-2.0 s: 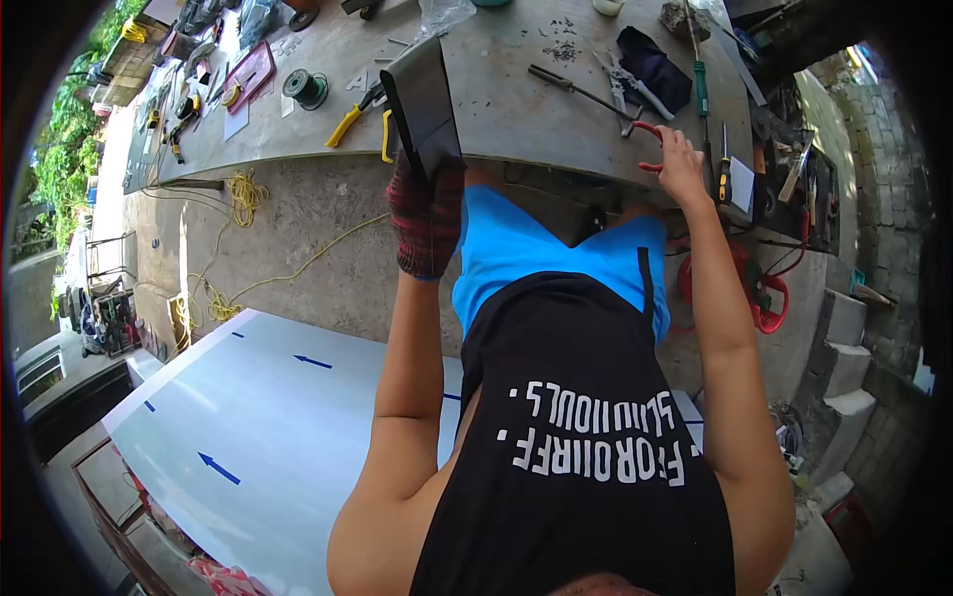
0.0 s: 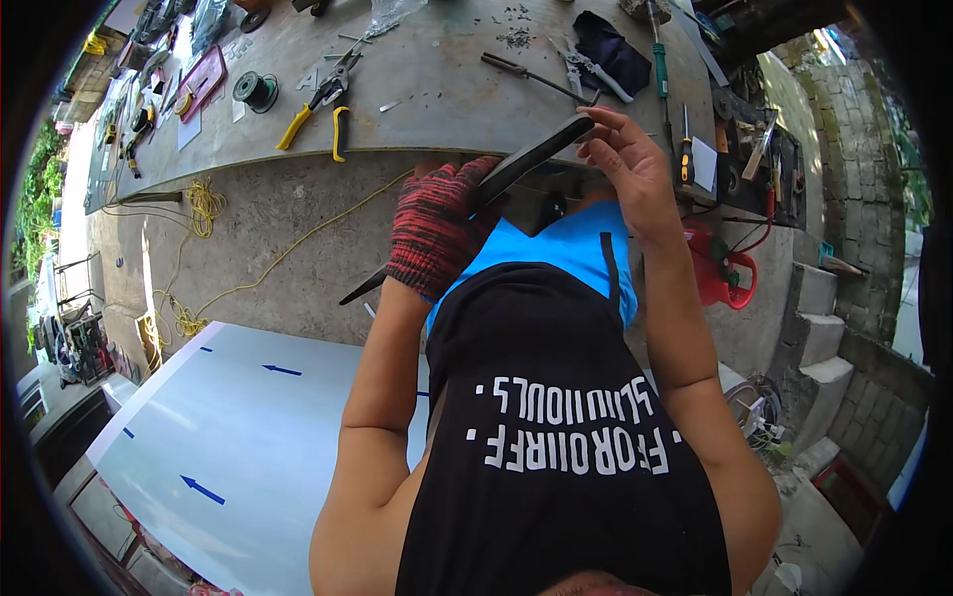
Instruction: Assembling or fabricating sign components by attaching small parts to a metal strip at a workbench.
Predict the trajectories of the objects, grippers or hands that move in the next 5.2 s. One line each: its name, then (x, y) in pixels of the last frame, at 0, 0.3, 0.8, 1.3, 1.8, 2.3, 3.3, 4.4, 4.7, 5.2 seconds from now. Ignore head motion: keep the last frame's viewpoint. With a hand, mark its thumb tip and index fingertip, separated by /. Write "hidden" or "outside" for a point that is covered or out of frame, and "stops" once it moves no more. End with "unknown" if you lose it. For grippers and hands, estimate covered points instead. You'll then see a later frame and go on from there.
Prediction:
long silver metal strip: (484, 191) (484, 195) (493, 202) (479, 187) (512, 213) (521, 225) (514, 226) (496, 229) stops
left hand: (501, 199)/(493, 164) (497, 203)/(495, 170) (504, 211)/(504, 179) (474, 191)/(501, 147) (511, 217)/(521, 174) (532, 236)/(538, 194) (510, 226)/(529, 196) (511, 233)/(517, 187) (513, 240)/(519, 193) (512, 245)/(522, 193)
right hand: (595, 143)/(582, 114) (594, 144)/(582, 118) (603, 143)/(592, 126) (624, 147)/(587, 134) (588, 192)/(590, 175) (621, 202)/(624, 171) (623, 206)/(626, 179) (644, 185)/(640, 158) stops

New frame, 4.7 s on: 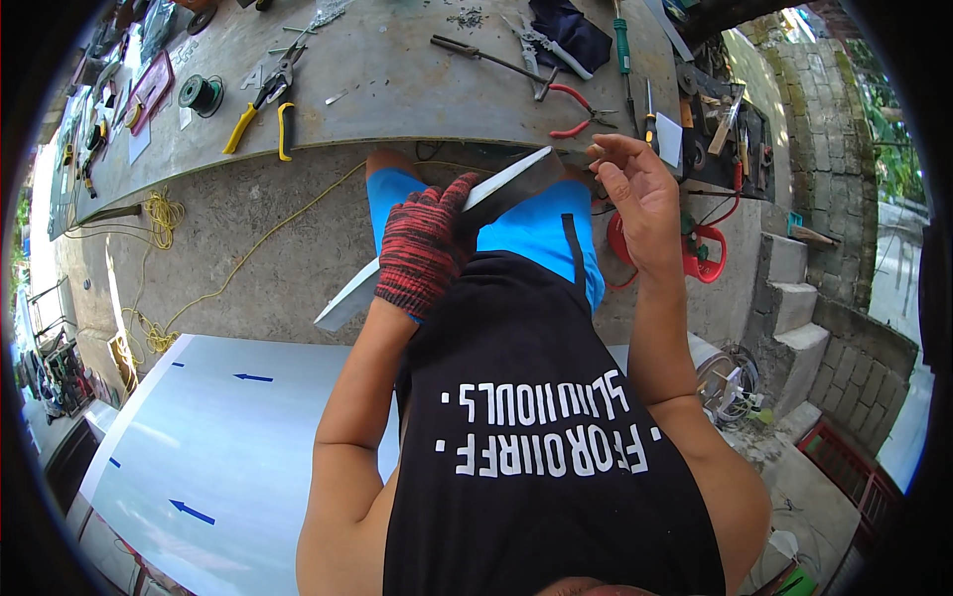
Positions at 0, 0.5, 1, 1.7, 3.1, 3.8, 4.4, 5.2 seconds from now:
long silver metal strip: (451, 223) (450, 225) (450, 226) (449, 228) (381, 174) (379, 118) stops
left hand: (468, 229)/(472, 179) (467, 234)/(474, 180) (470, 235)/(476, 182) (466, 237)/(473, 185) (424, 163)/(445, 135) (427, 126)/(452, 98) (414, 115)/(428, 92) (407, 129)/(428, 102)
right hand: (604, 165)/(599, 136) (603, 162)/(597, 134) (602, 164)/(598, 135) (597, 169)/(594, 141) (594, 169)/(588, 141) (585, 179)/(581, 153) (572, 189)/(569, 163) (569, 190)/(565, 166)

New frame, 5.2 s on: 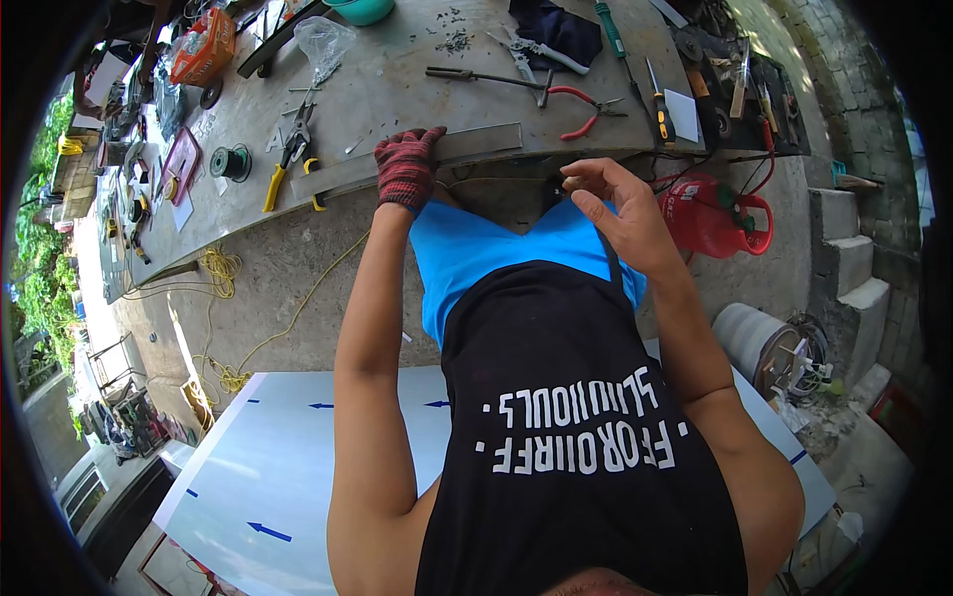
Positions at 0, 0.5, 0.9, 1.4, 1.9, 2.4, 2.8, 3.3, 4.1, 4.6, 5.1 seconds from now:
long silver metal strip: (402, 156) (404, 154) (407, 154) (407, 154) (407, 154) (408, 151) (407, 151) (379, 162) (377, 182) (360, 180) (365, 181)
left hand: (428, 160)/(441, 130) (430, 164)/(433, 128) (480, 202)/(484, 185) (472, 200)/(468, 185) (357, 172)/(361, 176) (340, 171)/(346, 179) (341, 168)/(347, 177) (315, 179)/(312, 177) (347, 179)/(366, 145) (342, 195)/(363, 134) (346, 130)/(352, 119)
right hand: (576, 196)/(569, 171) (572, 198)/(565, 174) (562, 206)/(555, 182) (551, 218)/(544, 196) (540, 222)/(532, 197) (544, 240)/(535, 220) (537, 240)/(528, 219) (561, 215)/(555, 195) (535, 188)/(526, 162) (532, 200)/(523, 176) unknown

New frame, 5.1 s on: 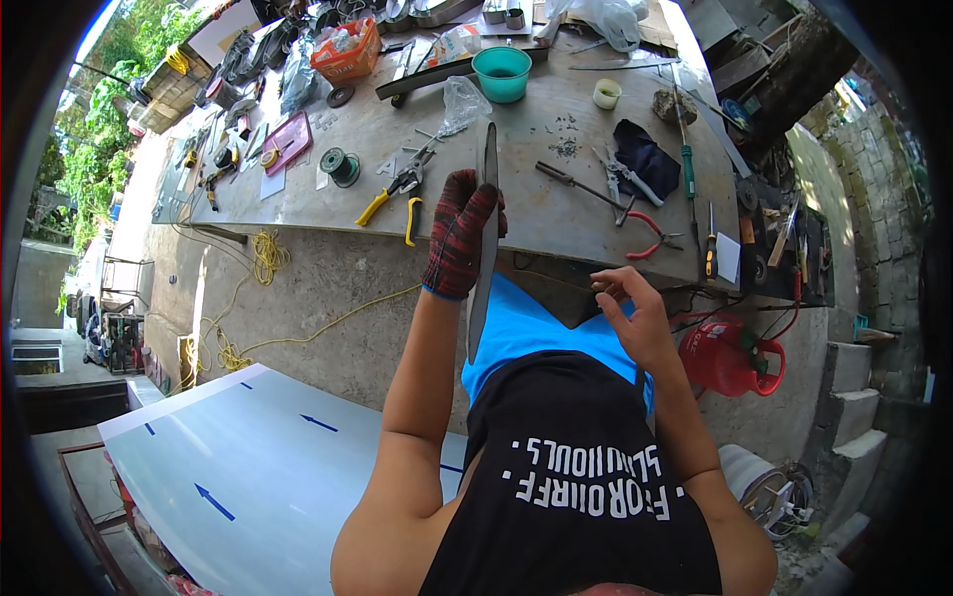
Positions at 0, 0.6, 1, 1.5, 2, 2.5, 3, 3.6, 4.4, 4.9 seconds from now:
long silver metal strip: (487, 235) (488, 250) (489, 254) (495, 249) (504, 285) (509, 300) (511, 309) (503, 322) (524, 330) (527, 324)
left hand: (489, 190)/(489, 183) (496, 202)/(497, 199) (503, 210)/(503, 207) (532, 232)/(513, 218) (561, 274)/(525, 233) (572, 299)/(548, 256) (548, 302)/(534, 270) (549, 317)/(536, 291) (555, 317)/(551, 312) (549, 306)/(550, 308)

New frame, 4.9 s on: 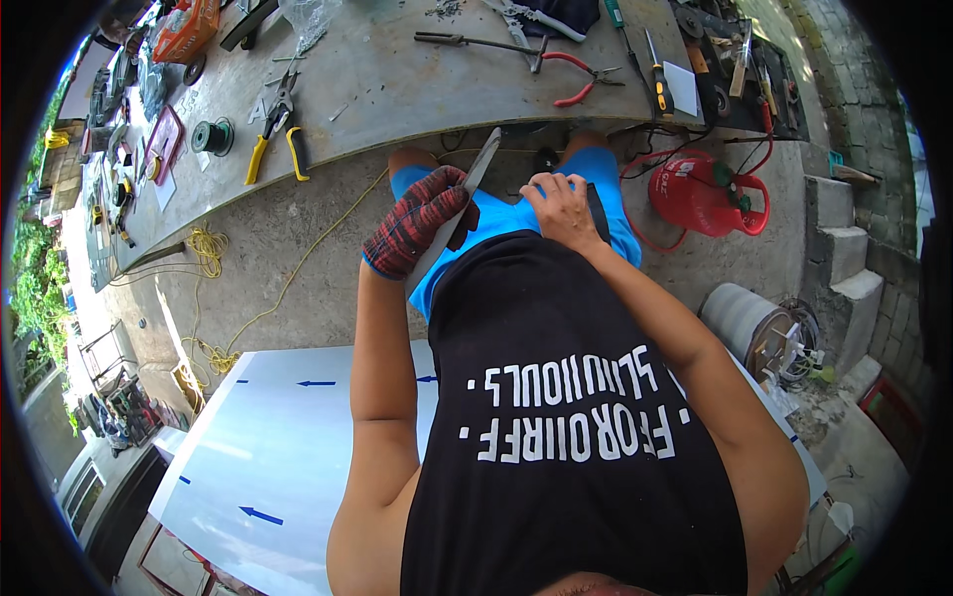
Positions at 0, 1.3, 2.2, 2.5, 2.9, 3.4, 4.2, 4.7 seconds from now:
long silver metal strip: (450, 221) (443, 231) (432, 232) (433, 233) (432, 234) (434, 242) (442, 250) (448, 246)
left hand: (464, 192)/(472, 192) (473, 194)/(471, 196) (483, 198)/(468, 185) (486, 202)/(466, 180) (486, 206)/(461, 178) (489, 212)/(467, 186) (484, 213)/(480, 210) (480, 207)/(482, 206)

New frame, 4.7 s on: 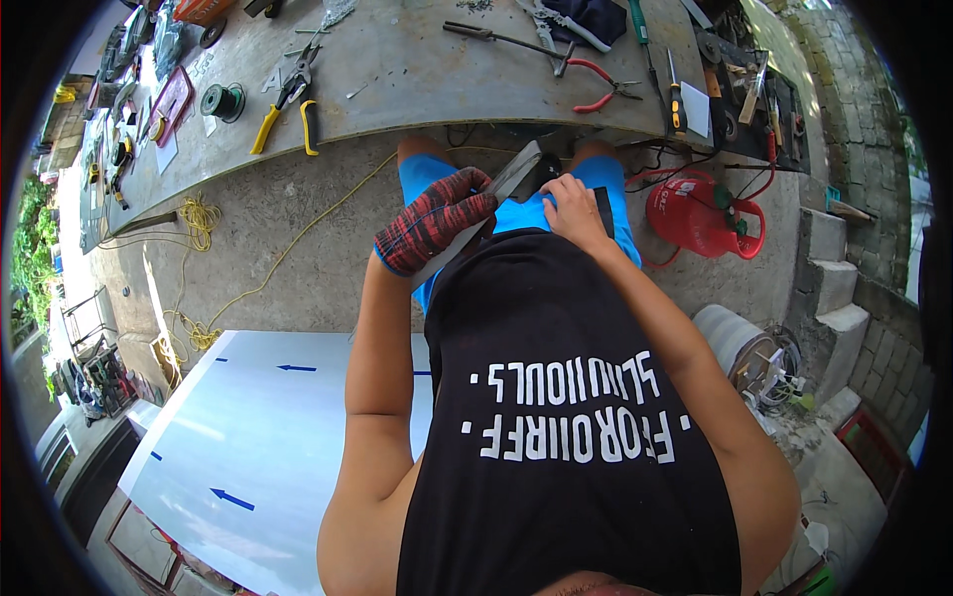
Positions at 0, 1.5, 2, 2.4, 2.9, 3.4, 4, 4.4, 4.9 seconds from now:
long silver metal strip: (459, 235) (482, 236) (475, 233) (470, 226) (468, 221) (436, 217) (426, 230) (406, 191) (429, 180)
left hand: (496, 199)/(496, 199) (482, 207)/(501, 231) (455, 205)/(501, 226) (447, 201)/(497, 220) (460, 188)/(495, 203) (489, 178)/(461, 166) (501, 183)/(461, 158) (536, 164)/(506, 130) (546, 166)/(523, 128)

